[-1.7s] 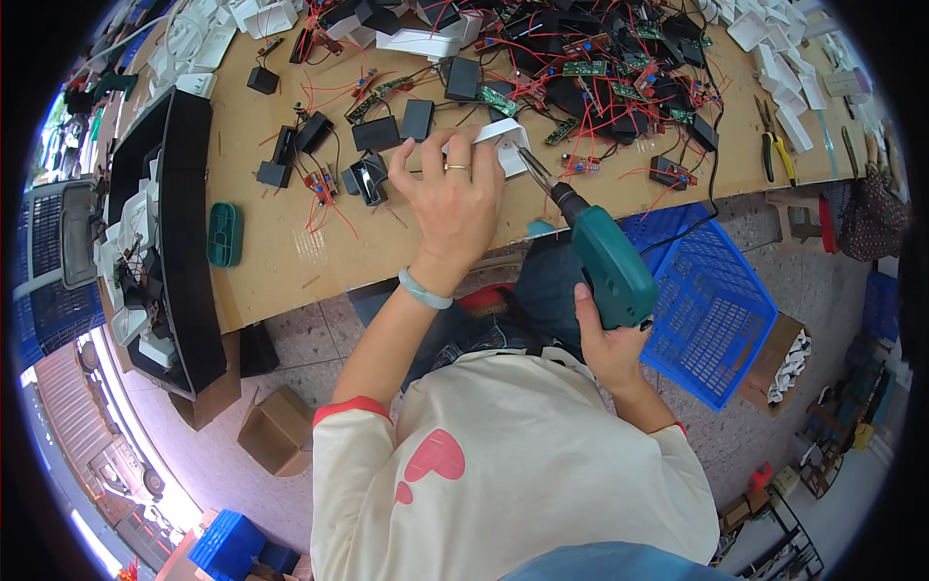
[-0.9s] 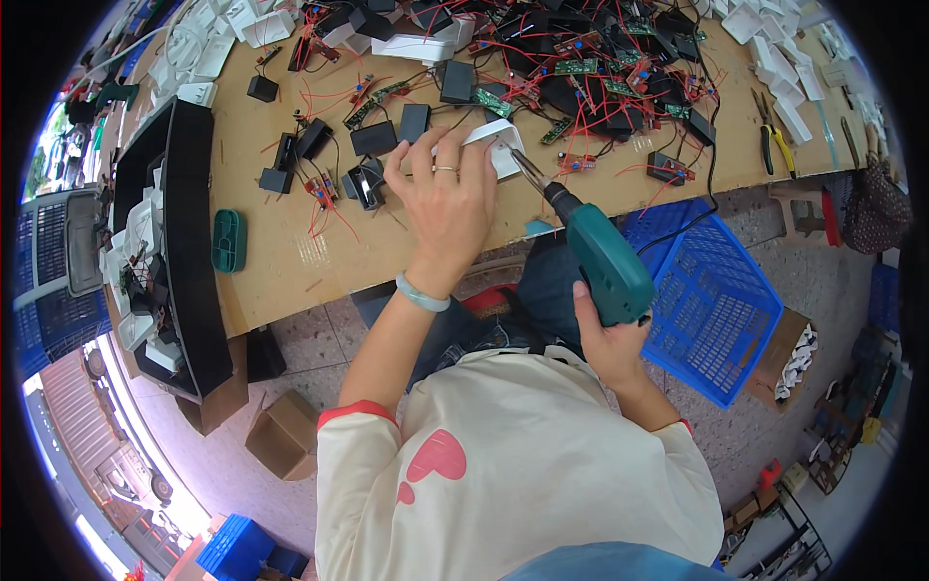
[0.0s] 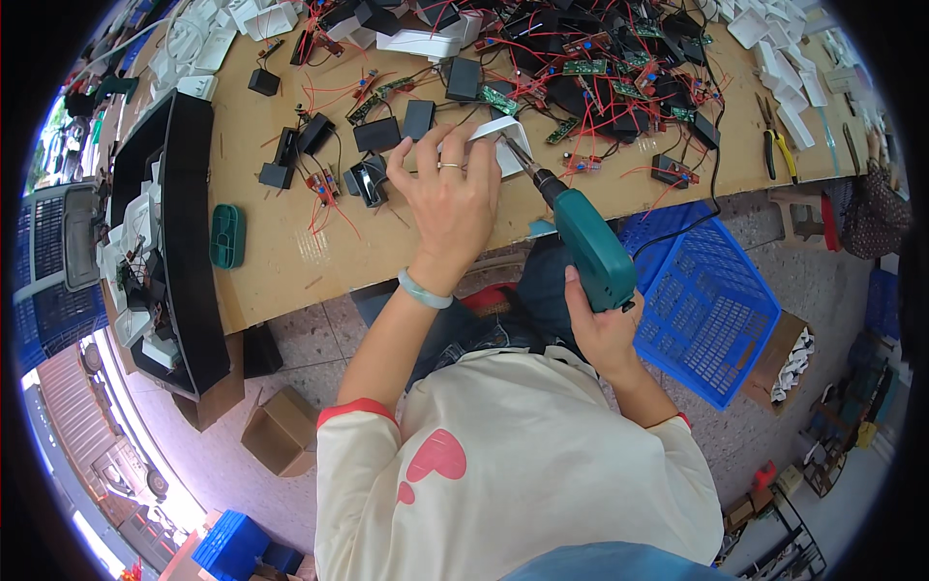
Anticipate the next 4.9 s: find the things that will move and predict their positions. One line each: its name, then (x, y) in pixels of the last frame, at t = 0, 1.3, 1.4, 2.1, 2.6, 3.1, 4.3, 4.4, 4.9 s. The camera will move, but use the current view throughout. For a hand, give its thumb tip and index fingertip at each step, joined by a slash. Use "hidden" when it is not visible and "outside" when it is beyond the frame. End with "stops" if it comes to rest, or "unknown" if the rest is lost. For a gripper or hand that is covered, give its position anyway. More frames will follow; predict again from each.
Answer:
green soldering gun: (585, 235) (601, 252) (608, 256) (627, 263) (638, 260) (654, 267) (655, 275) (653, 275) (627, 268)
white plastic casing: (499, 148) (498, 147) (498, 147) (492, 148) (485, 157) (487, 151) (496, 178) (497, 178) (478, 151)
left hand: (487, 156)/(485, 146) (487, 154)/(483, 148) (488, 153)/(481, 147) (490, 152)/(479, 140) (464, 230)/(463, 209) (461, 195)/(472, 163) (485, 194)/(482, 183) (477, 198)/(483, 186) (476, 172)/(469, 163)
right hand: (567, 278)/(579, 258) (575, 287)/(592, 265) (578, 292)/(593, 276) (591, 296)/(599, 283) (599, 292)/(607, 280) (611, 296)/(626, 277) (610, 305)/(626, 283) (608, 306)/(622, 285) (594, 301)/(603, 284)

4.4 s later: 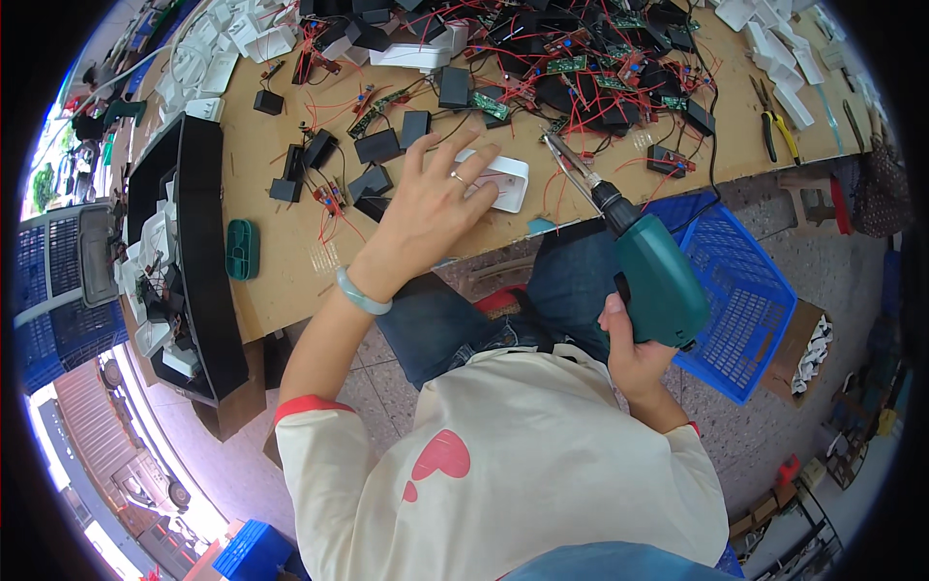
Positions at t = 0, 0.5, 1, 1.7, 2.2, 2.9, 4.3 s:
green soldering gun: (653, 266) (627, 261) (585, 234) (580, 228) (579, 229) (582, 233) (636, 247)
white plastic casing: (492, 180) (472, 156) (473, 153) stops
left hand: (475, 201)/(480, 189) (472, 176)/(464, 168) (473, 165)/(469, 159) (473, 169)/(471, 160) (475, 166)/(471, 162) (473, 171)/(471, 160) (476, 157)/(468, 147)
right hand: (610, 300)/(623, 278) (597, 296)/(604, 278) (570, 276)/(586, 250) (569, 272)/(579, 246) (570, 271)/(579, 250) (571, 276)/(581, 255) (603, 287)/(613, 267)

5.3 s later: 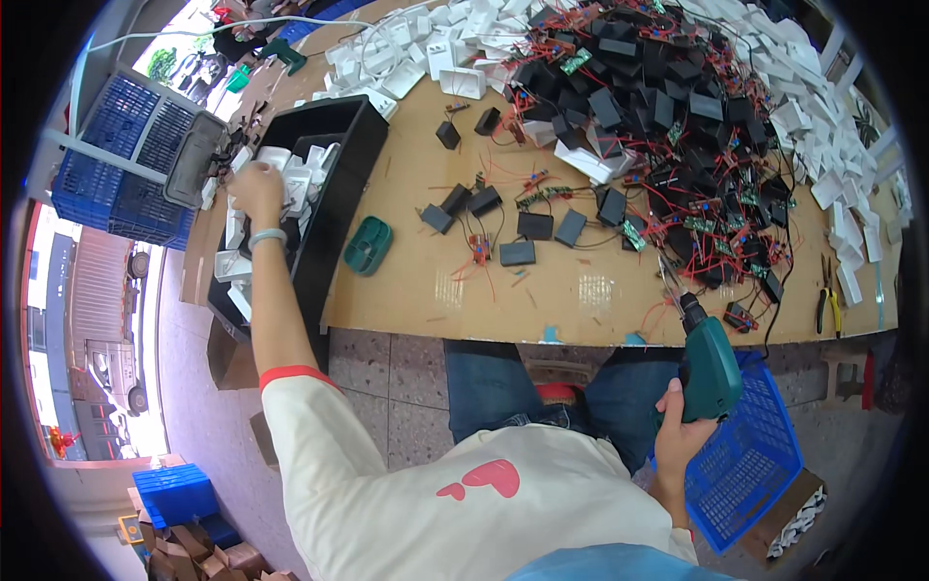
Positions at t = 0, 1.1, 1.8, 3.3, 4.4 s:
green soldering gun: (708, 356) (742, 344) (734, 355) (717, 352) (683, 371)
white plastic casing: hidden (602, 235) (616, 280) (616, 280) (619, 269)
black battery with wired circuit board: hidden (511, 196) (512, 239) stops
left hand: (270, 166)/(264, 173) (568, 232)/(570, 213) (592, 305)/(568, 249) (512, 329)/(532, 309) (605, 273)/(604, 267)
right hand: (675, 382)/(688, 363) (706, 366)/(698, 378) (698, 374)/(693, 376) (682, 378)/(689, 368) (656, 398)/(668, 389)

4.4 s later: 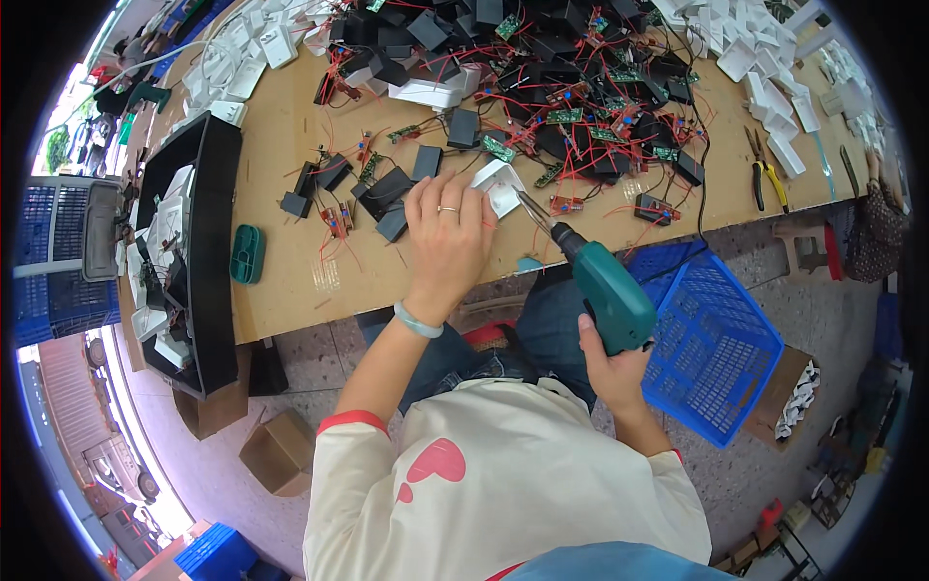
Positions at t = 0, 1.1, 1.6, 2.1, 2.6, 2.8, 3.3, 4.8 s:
green soldering gun: (604, 285) (582, 258) (579, 257) (581, 258) (586, 260) (583, 256) (580, 257) (622, 284)
left hand: (481, 200)/(476, 194) (486, 209)/(476, 198) (486, 210)/(475, 198) (487, 210)/(477, 199) (488, 210)/(477, 198) (488, 212)/(477, 198) (488, 212)/(478, 200) (468, 220)/(463, 209)
right hand: (579, 321)/(591, 308) (567, 295)/(580, 277) (567, 297)/(579, 276) (570, 297)/(584, 278) (573, 300)/(585, 277) (570, 296)/(582, 273) (569, 296)/(582, 276) (590, 318)/(600, 299)

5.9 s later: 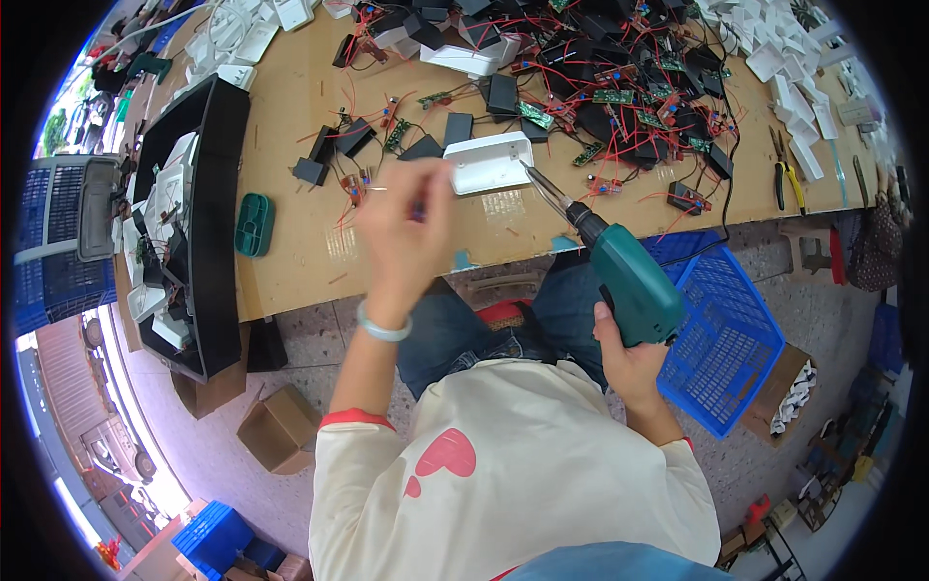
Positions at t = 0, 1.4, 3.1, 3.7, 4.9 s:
green soldering gun: (629, 272) (584, 246) (595, 269) (607, 273) (612, 286)
left hand: (442, 171)/(442, 169) (500, 170)/(495, 165) (500, 171)/(493, 170) (502, 173)/(493, 170) (501, 184)/(495, 178)
right hand: (597, 308)/(605, 289) (569, 283)/(585, 260) (571, 303)/(591, 280) (579, 307)/(596, 285) (585, 319)/(599, 302)

